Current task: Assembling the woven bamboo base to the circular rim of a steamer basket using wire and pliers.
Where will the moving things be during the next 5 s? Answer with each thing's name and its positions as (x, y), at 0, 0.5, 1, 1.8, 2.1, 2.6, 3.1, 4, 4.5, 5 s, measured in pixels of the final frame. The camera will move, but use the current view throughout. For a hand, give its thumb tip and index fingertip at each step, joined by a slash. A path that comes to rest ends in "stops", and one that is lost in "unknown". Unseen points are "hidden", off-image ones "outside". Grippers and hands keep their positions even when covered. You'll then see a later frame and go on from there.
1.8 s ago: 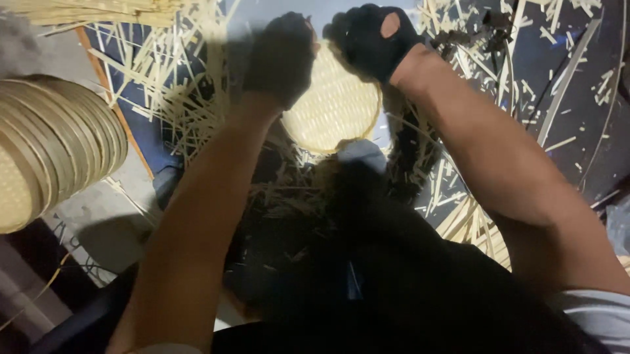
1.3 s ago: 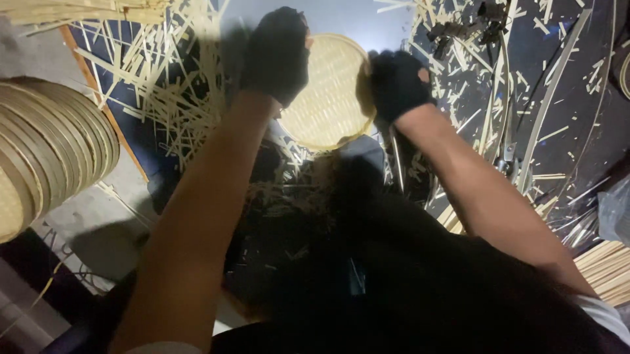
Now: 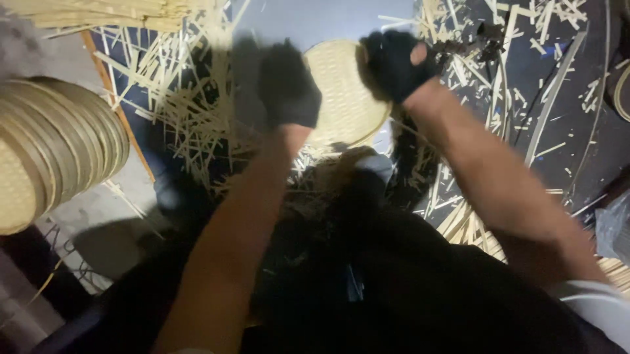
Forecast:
round woven bamboo tray: (341, 93) (352, 90) (348, 87) (338, 97) (337, 94) (354, 103) (348, 89) stops
black binder clip: (340, 147) (377, 129) (376, 126) hidden hidden hidden (370, 42) hidden hidden (360, 34)
long thin bamboo strip: (408, 130) (447, 146) (380, 49) (361, 47) (353, 46) hidden hidden hidden hidden hidden
left hand: (290, 47)/(301, 50) (328, 39)/(323, 33) (325, 42)/(324, 35) (322, 43)/(318, 42) (321, 43)/(319, 37) (319, 54)/(304, 48) (328, 40)/(326, 37) (327, 43)/(334, 40) (329, 42)/(331, 38) (323, 54)/(326, 44)
right hand: (362, 52)/(372, 59) (344, 40)/(349, 36) (389, 74)/(397, 83) (343, 44)/(348, 41) (364, 64)/(377, 72) (346, 48)/(347, 42) (367, 55)/(372, 63) (371, 54)/(369, 48) (365, 40)/(368, 64) (387, 70)/(385, 80)

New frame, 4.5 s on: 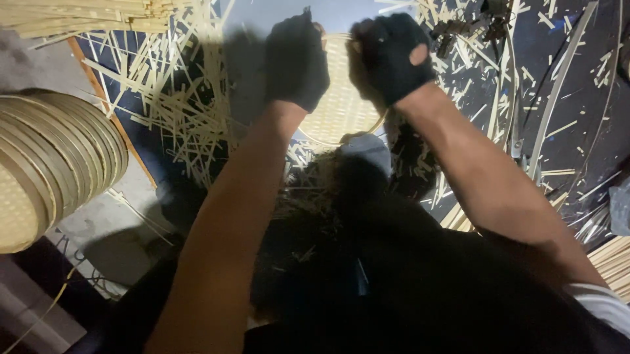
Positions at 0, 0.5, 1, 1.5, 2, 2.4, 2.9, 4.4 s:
round woven bamboo tray: (341, 89) (343, 86) (328, 88) (339, 82) (357, 88) (359, 82) (369, 91) (358, 93)
black binder clip: hidden (348, 30) (310, 28) hidden hidden hidden hidden hidden
left hand: (317, 41)/(318, 36) (311, 53)/(313, 42) (297, 122)/(277, 67) (294, 88)/(286, 63) (307, 84)/(312, 70) (312, 73)/(318, 53) (340, 81)/(339, 74) (335, 72)/(335, 55)
right hand: (354, 38)/(359, 62) (379, 67)/(378, 78) (369, 115)/(376, 60) (359, 51)/(374, 37) (352, 56)/(359, 64) (401, 36)/(395, 53) (375, 51)/(372, 53) (383, 50)/(371, 55)

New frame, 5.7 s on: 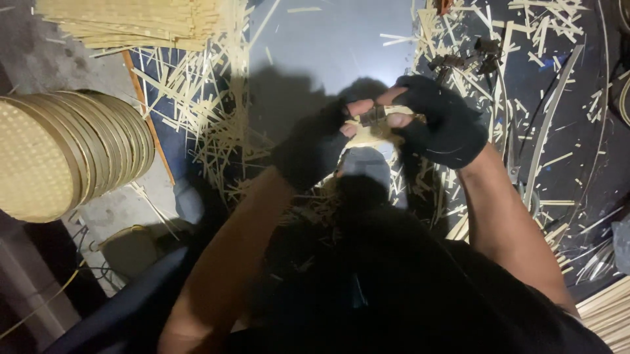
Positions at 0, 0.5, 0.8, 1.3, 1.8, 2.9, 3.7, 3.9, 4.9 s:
round woven bamboo tray: (374, 126) (377, 125) (373, 123) (375, 123) (372, 118) (340, 108) (339, 104) (339, 105) (348, 113)
black binder clip: (373, 116) (376, 110) (372, 106) (372, 105) (367, 96) (354, 65) hidden hidden (348, 64)
left hand: (352, 124)/(366, 101) (358, 114)/(367, 100) (353, 111)/(358, 98) (356, 105)/(358, 93) (356, 93)/(366, 95) (322, 67)/(323, 64) (318, 65)/(325, 55) (315, 65)/(323, 57) (309, 101)/(299, 70)
right hand: (391, 113)/(385, 107) (392, 109)/(391, 105) (392, 114)/(388, 92) (392, 116)/(388, 94) (385, 101)/(380, 97) (352, 66)/(361, 80) (348, 62)/(346, 62) (336, 58)/(334, 55) (380, 105)/(393, 74)

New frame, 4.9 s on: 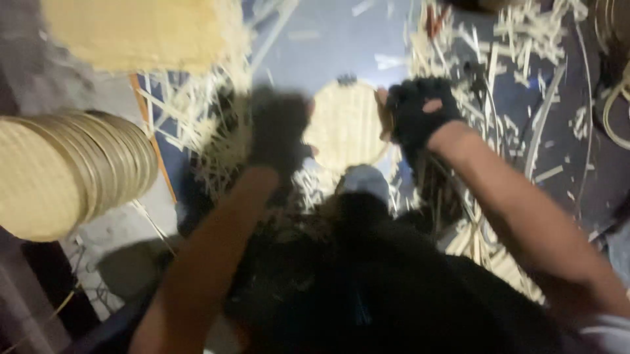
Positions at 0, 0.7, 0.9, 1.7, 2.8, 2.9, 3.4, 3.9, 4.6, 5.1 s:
round woven bamboo tray: (346, 125) (341, 113) (336, 122) (338, 125) (379, 47) outside outside outside outside outside
black binder clip: (346, 80) hidden hidden hidden (420, 105) (397, 71) outside outside outside hidden
left hand: (310, 114)/(300, 86) (309, 92)/(308, 91) (307, 93)/(303, 89) (312, 100)/(321, 87) (309, 156)/(287, 115) (310, 163)/(287, 121) (293, 161)/(275, 126) (279, 170)/(260, 130) (294, 183)/(278, 145) (309, 167)/(287, 121)
right hand: (377, 117)/(388, 88) (335, 67)/(345, 81) (345, 76)/(352, 85) (346, 81)/(358, 99) (435, 84)/(427, 90) (434, 53)/(432, 39) outside outside outside outside

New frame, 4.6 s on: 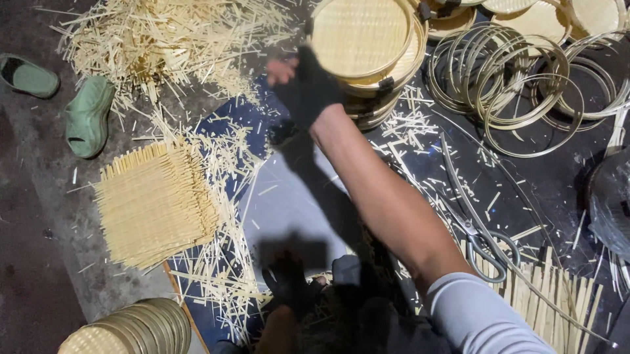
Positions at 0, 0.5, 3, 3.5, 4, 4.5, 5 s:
round woven bamboo tray: (360, 33) (374, 37) hidden hidden hidden hidden hidden
round woven bamboo tray: (96, 343) (96, 343) outside outside (251, 280) (321, 253) (321, 253)
long thin bamboo strip: (471, 211) (471, 211) hidden hidden hidden (395, 189) (386, 194)
left hand: (328, 303)/(301, 275) (325, 282)/(294, 253) (93, 346)/(93, 342) outside (213, 270)/(220, 257) (289, 235)/(294, 237) (300, 236)/(295, 235)
right hand: (306, 54)/(298, 65) (416, 29)/(427, 16) unknown

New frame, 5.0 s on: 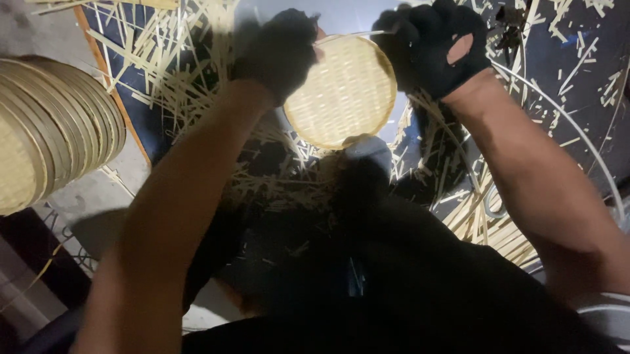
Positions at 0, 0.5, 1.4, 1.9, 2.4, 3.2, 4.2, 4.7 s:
round woven bamboo tray: (340, 92) (337, 90) (332, 90) (332, 91) (330, 91) (335, 82) (351, 88) (345, 81)
black binder clip: hidden hidden (342, 12) (322, 25) hidden hidden hidden hidden
long thin bamboo strip: (497, 67) (449, 155) (432, 36) (443, 64) (488, 56) (406, 130) (474, 163) (427, 153)
left hand: (319, 47)/(311, 40) (308, 41)/(302, 44) (309, 37)/(305, 41) (303, 36)/(304, 39) (318, 28)/(317, 29) (308, 29)/(300, 29) (329, 31)/(325, 30) (323, 21)/(319, 13)
right hand: (383, 48)/(390, 32) (403, 27)/(404, 34) (346, 28)/(344, 19) (322, 38)/(328, 44) (336, 42)/(342, 35) (395, 19)/(402, 9) (340, 28)/(348, 19) (390, 53)/(392, 72)

